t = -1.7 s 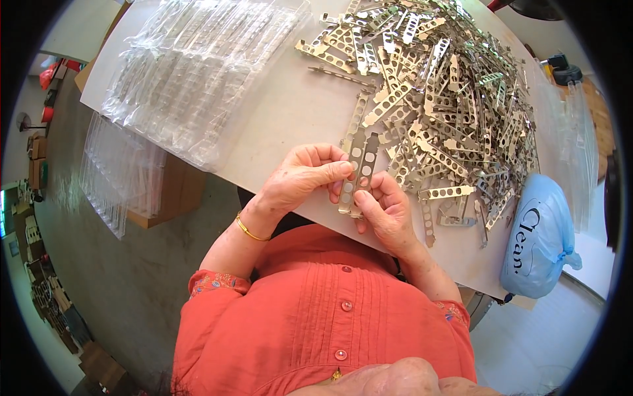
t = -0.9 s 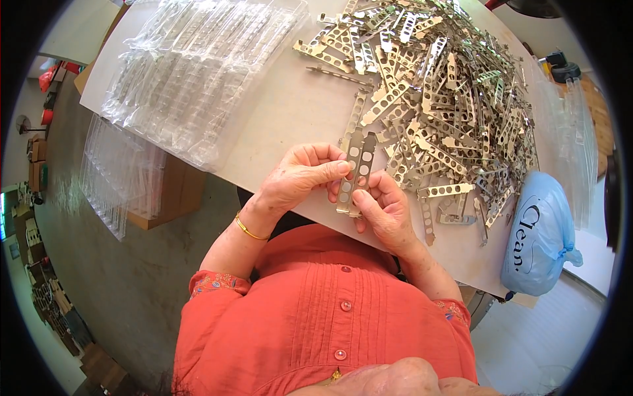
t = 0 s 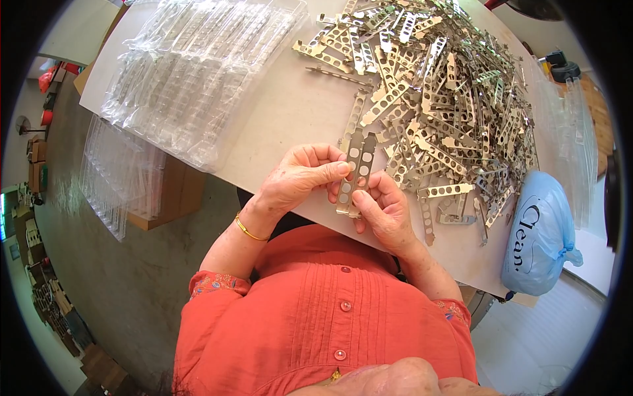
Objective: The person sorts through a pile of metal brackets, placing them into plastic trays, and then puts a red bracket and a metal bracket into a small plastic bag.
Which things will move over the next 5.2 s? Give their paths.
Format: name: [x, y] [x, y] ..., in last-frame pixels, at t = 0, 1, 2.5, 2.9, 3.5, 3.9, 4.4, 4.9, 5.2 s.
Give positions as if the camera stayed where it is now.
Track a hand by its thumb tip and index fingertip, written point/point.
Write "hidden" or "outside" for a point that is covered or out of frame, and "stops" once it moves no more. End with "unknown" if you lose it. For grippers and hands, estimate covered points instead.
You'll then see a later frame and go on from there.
perforated metal bracket: [363, 174] [363, 175] [362, 175] [363, 174] [355, 175] [357, 176] [373, 183] [373, 179] [366, 180]
left hand: [346, 165]/[350, 169] [346, 166]/[350, 170] [346, 165]/[350, 169] [343, 163]/[347, 167] [349, 178]/[352, 178] [353, 178]/[355, 176] [349, 168]/[345, 161] [349, 164]/[345, 144] [347, 163]/[349, 151]
right hand: [359, 195]/[360, 190] [358, 196]/[360, 192] [358, 196]/[359, 191] [359, 195]/[360, 192] [353, 194]/[351, 189] [359, 195]/[364, 182] [370, 193]/[374, 187] [374, 185]/[373, 176] [370, 184]/[369, 179]

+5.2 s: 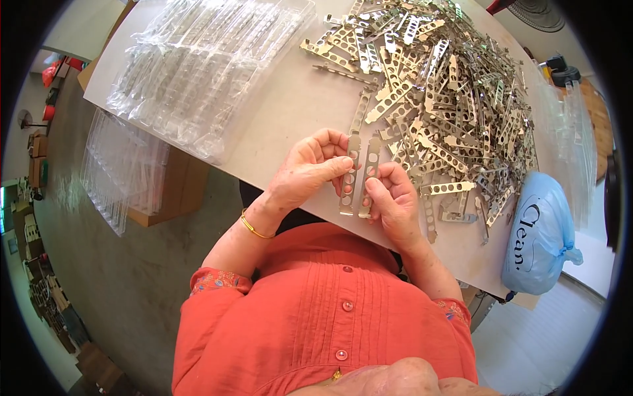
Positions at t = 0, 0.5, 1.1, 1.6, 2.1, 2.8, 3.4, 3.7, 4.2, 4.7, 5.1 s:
left hand: [352, 158]/[354, 147] [354, 160]/[354, 147] [353, 162]/[354, 148] [354, 163]/[355, 150] [354, 162]/[356, 150] [355, 163]/[357, 151] [355, 161]/[356, 150] [354, 163]/[356, 151] [350, 159]/[351, 147] [355, 165]/[351, 160] [353, 162]/[350, 161]

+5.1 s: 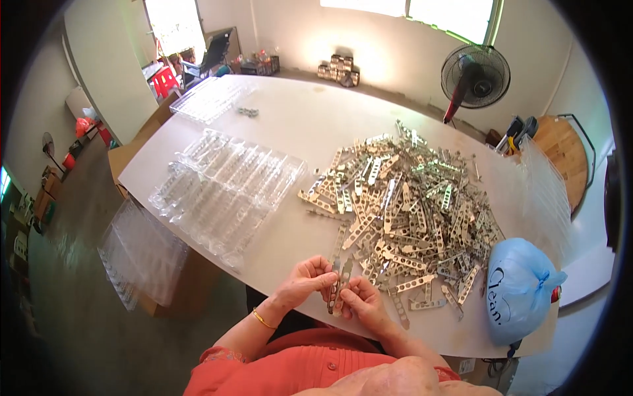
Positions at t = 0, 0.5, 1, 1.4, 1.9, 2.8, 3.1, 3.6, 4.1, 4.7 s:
perforated metal bracket: [333, 284] [333, 277] [332, 285] [336, 290] [335, 312] [341, 303] [341, 302] [343, 301] [342, 298] [348, 287]
perforated metal bracket: [342, 287] [344, 281] [340, 280] [344, 278] [338, 310] [344, 301] [343, 301] [345, 299] [345, 297] [350, 286]
left hand: [334, 274]/[333, 274] [342, 267]/[338, 266] [338, 275]/[338, 272] [346, 278]/[342, 272] [349, 300]/[347, 291] [345, 289]/[357, 299] [344, 289]/[358, 292] [345, 292]/[365, 283] [345, 293]/[363, 284] [350, 296]/[359, 292]
right hand: [346, 292]/[346, 290] [349, 287]/[347, 286] [344, 288]/[342, 289] [341, 291]/[340, 289] [354, 288]/[353, 280] [365, 280]/[361, 273] [362, 281]/[355, 268] [360, 286]/[349, 278] [355, 291]/[344, 289] [359, 285]/[349, 279]

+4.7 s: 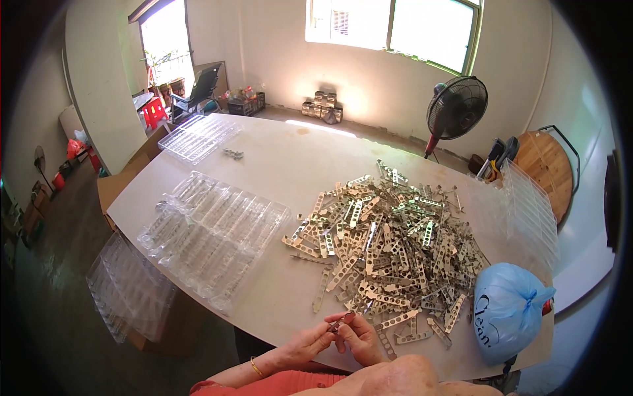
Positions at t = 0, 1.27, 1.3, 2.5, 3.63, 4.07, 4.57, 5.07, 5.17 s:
left hand: [336, 336]/[345, 331] [335, 332]/[342, 325] [335, 332]/[343, 324] [326, 333]/[324, 340] stops
right hand: [344, 326]/[334, 321] [339, 326]/[333, 319] [339, 326]/[333, 319] [521, 306]/[523, 304] [507, 291]/[506, 288] [498, 295]/[496, 292] [501, 297]/[497, 297] [505, 297]/[503, 297] [507, 297]/[506, 295]

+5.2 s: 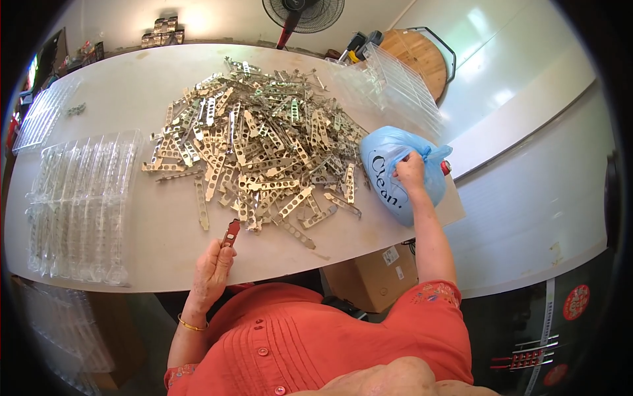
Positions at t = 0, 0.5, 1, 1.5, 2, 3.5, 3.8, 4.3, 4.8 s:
perforated metal bracket: [228, 242] [228, 240] [227, 240] [228, 240] [227, 239] [227, 231] [200, 220] [211, 231] [199, 227]
perforated metal bracket: [228, 240] [229, 238] [228, 238] [229, 238] [228, 237] [228, 229] [200, 218] [211, 229] [199, 225]
small clear plastic bag: hidden hidden [421, 163] [417, 165] [420, 162] [241, 241] [254, 180] [249, 179] [247, 195]
left hand: [230, 248]/[233, 258] [230, 248]/[233, 256] [230, 248]/[233, 257] [229, 247]/[232, 257] [229, 246]/[233, 256] [228, 237]/[237, 235] [202, 229]/[216, 227] [214, 237]/[229, 244] [203, 233]/[217, 233]
right hand: [400, 161]/[398, 159] [421, 162]/[419, 159] [413, 159]/[418, 157] [420, 165]/[424, 162] [439, 156]/[438, 160] [256, 241]/[256, 235] [257, 189]/[262, 197] [255, 184]/[257, 191] [243, 207]/[246, 212]

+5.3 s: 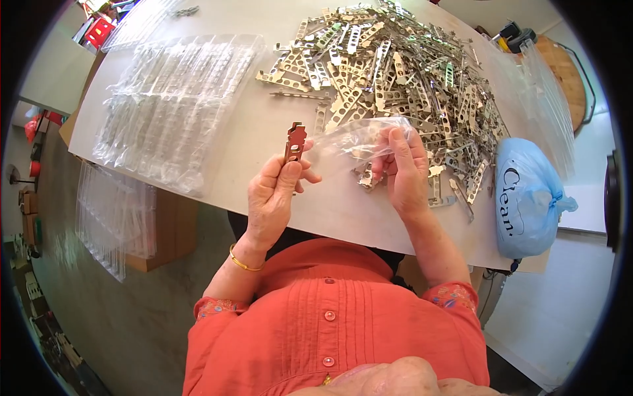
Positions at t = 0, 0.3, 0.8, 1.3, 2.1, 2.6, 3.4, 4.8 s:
perforated metal bracket: [293, 154] [285, 157] [284, 159] [305, 164] [319, 172] [332, 176] [347, 180] [356, 188]
perforated metal bracket: [295, 152] [287, 155] [286, 157] [307, 162] [320, 171] [333, 175] [349, 179] [358, 188]
small clear plastic bag: [356, 145] [343, 135] [355, 131] [368, 141] [389, 133] [374, 146] [386, 165] [378, 186]
left hand: [296, 164]/[309, 166] [289, 167]/[299, 162] [289, 169]/[300, 160] [307, 175]/[317, 166] [314, 184]/[322, 191] [327, 189]/[325, 167] [344, 200]/[334, 169] [350, 199]/[346, 200]
right hand: [398, 132]/[387, 134] [411, 125]/[401, 128] [414, 130]/[410, 134] [385, 138]/[379, 142] [422, 127]/[417, 128] [401, 135]/[397, 140] [348, 191]/[344, 185] [344, 216]/[330, 162]

